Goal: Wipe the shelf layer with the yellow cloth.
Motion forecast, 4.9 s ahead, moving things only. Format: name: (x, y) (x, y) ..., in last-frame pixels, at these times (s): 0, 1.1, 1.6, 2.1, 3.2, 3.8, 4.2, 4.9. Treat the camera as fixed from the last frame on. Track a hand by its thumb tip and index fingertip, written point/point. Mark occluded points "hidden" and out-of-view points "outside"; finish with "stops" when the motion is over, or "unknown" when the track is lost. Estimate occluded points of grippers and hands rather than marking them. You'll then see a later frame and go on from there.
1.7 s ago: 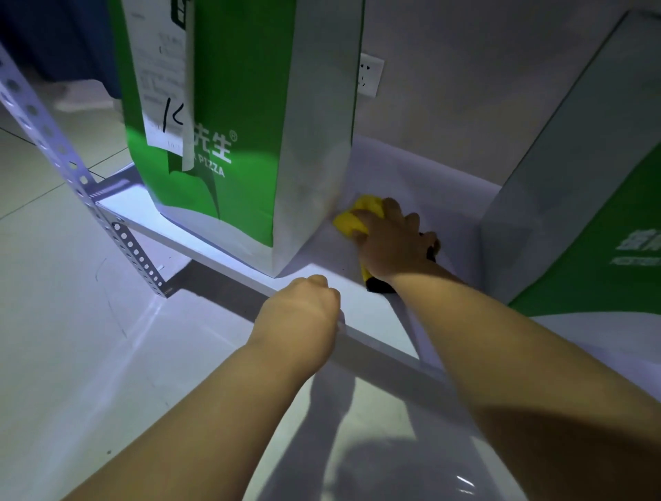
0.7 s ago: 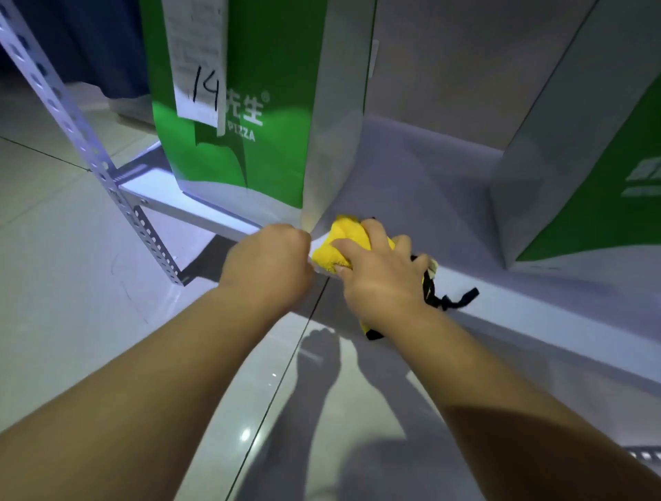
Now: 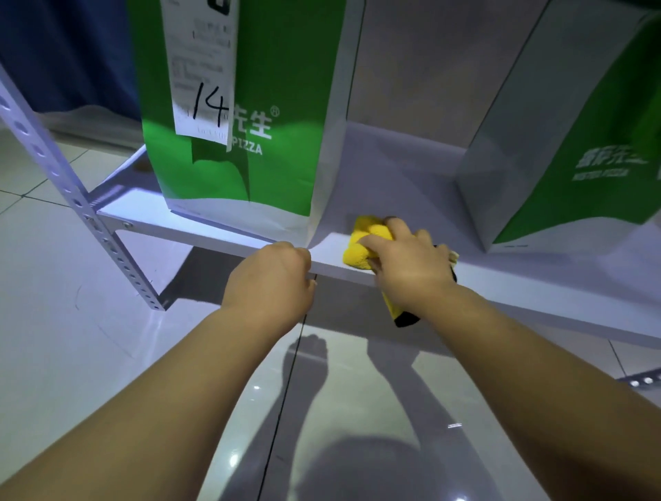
yellow cloth with black trim: (377, 253) (403, 228) (403, 228) (369, 221) (130, 154) (106, 144) (123, 149) (207, 215)
green pizza bag marked 14: (248, 103) (295, 102) (362, 82) (362, 102) stops
left hand: (310, 268)/(303, 259) (191, 156)/(192, 155) (275, 154)/(254, 115) (279, 171)/(271, 159) (154, 232)/(156, 228) (146, 222)/(155, 223) (153, 228)/(155, 224) (180, 259)/(182, 262)
right hand: (378, 257)/(362, 245) (357, 184)/(359, 170) (376, 172)/(410, 136) (382, 237)/(406, 211) (158, 160)/(170, 131) (138, 152)/(134, 141) (156, 158)/(157, 146) (232, 235)/(224, 225)

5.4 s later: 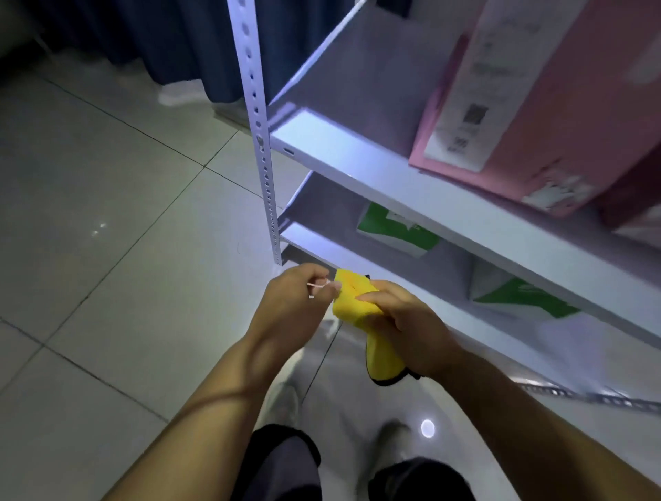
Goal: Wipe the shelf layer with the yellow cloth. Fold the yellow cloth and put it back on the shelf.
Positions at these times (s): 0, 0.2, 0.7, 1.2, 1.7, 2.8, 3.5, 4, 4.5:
yellow cloth with black trim: (367, 320) (391, 325) hidden hidden hidden hidden hidden hidden hidden
left hand: (336, 278)/(332, 281) (372, 277)/(361, 272) unknown
right hand: (354, 315)/(348, 306) (390, 327)/(371, 302) unknown

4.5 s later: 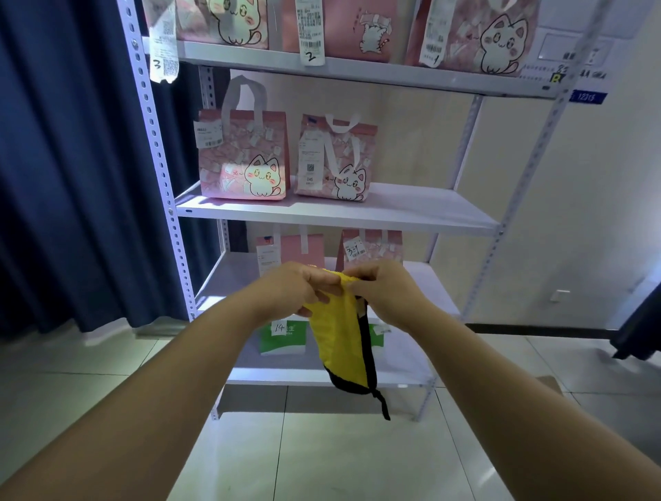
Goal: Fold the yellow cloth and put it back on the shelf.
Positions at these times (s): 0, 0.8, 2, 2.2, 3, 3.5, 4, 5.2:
yellow cloth with black trim: (343, 336) (360, 308) (464, 180) (468, 161) (446, 216) (446, 214) (458, 212) (484, 186)
left hand: (315, 298)/(346, 282) (338, 282)/(325, 274) (454, 158)/(447, 156) (455, 155)/(452, 151) (436, 200)/(430, 196) (439, 214)/(442, 204) (454, 206)/(451, 201) (473, 148)/(471, 141)
right hand: (345, 284)/(338, 286) (412, 271)/(398, 270) (503, 157)/(498, 158) (507, 156)/(501, 152) (468, 204)/(466, 203) (459, 207)/(446, 205) (467, 210)/(466, 206) (498, 144)/(495, 148)

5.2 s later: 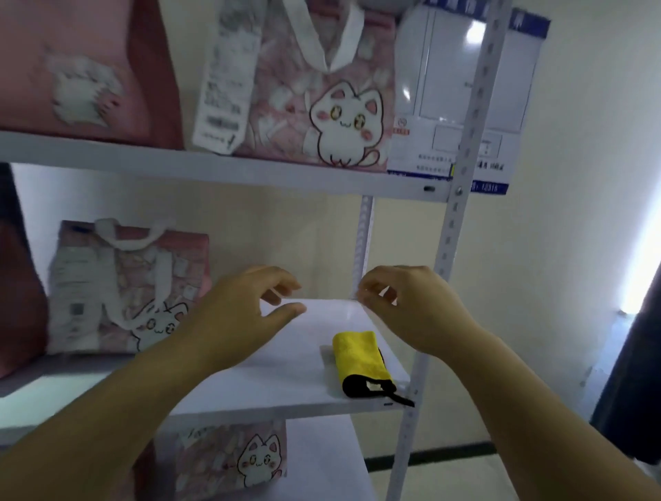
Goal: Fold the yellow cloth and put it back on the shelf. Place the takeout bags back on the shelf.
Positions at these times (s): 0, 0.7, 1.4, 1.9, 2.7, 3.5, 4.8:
pink patterned cat bag marked 1: (305, 88) (305, 88) (317, 93) (345, 30) (262, 307) (277, 320) (277, 308)
left hand: (306, 304)/(303, 287) (223, 124)/(212, 109) (231, 102)/(225, 88) (232, 40)/outside (141, 433)/(100, 388) (202, 376)/(196, 342) outside
right hand: (359, 288)/(359, 292) (370, 114)/(376, 134) (368, 126)/(387, 111) (444, 112)/(486, 78) (339, 386)/(370, 351) (309, 372)/(326, 353) outside

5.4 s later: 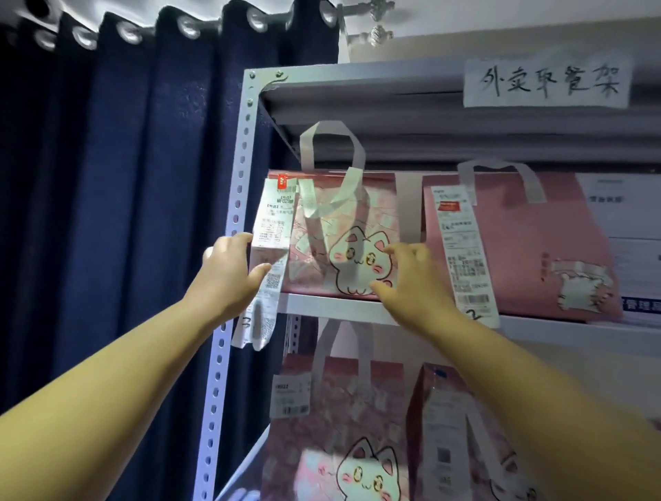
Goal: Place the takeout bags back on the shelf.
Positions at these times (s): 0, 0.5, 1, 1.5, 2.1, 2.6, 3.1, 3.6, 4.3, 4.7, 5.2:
pink patterned cat bag marked 3: (328, 236) (332, 235) (335, 196) (508, 130) outside outside outside outside stops
plain pink bag marked 2: (516, 246) (516, 246) (516, 246) (516, 246) (516, 246) (516, 246) (516, 246) (516, 246) (512, 245) (519, 244) (500, 284)
left hand: (268, 260)/(251, 231) (265, 263)/(263, 234) (228, 241)/(244, 191) (467, 194)/(450, 115) outside outside outside (579, 309)/(561, 279) (482, 287)/(453, 247) (494, 287)/(455, 253) outside
right hand: (372, 278)/(383, 246) (367, 277)/(378, 247) (392, 251)/(404, 217) outside outside outside outside outside (588, 301)/(601, 285) (622, 301)/(636, 293) outside

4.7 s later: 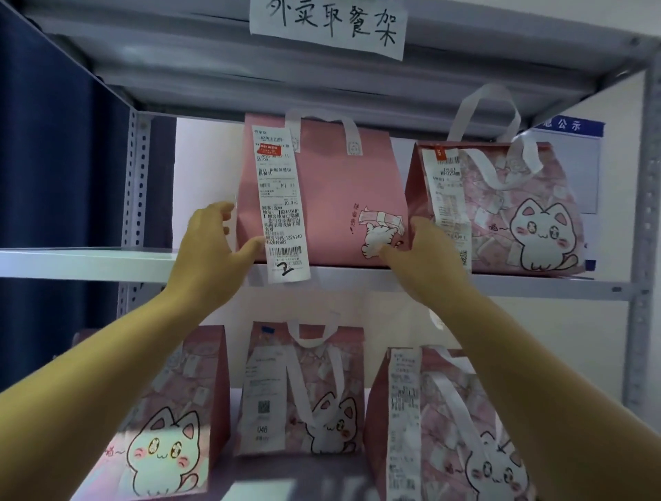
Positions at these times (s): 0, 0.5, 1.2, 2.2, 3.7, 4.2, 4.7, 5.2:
pink patterned cat bag marked 1: (449, 429) (449, 429) (450, 422) (466, 475) (79, 161) (109, 179) (69, 199) (69, 199)
plain pink bag marked 2: (320, 194) (346, 202) stops
left hand: (266, 233)/(233, 198) (403, 349)/(382, 329) (402, 473)/(371, 439) outside outside (22, 217)/(7, 180) (1, 235)/outside (14, 387)/(12, 371)
right hand: (381, 244)/(396, 236) (480, 337)/(482, 323) (525, 476)/(540, 449) outside (151, 207)/(188, 172) (161, 215)/(187, 189) (126, 229)/(150, 208) (119, 378)/(129, 373)

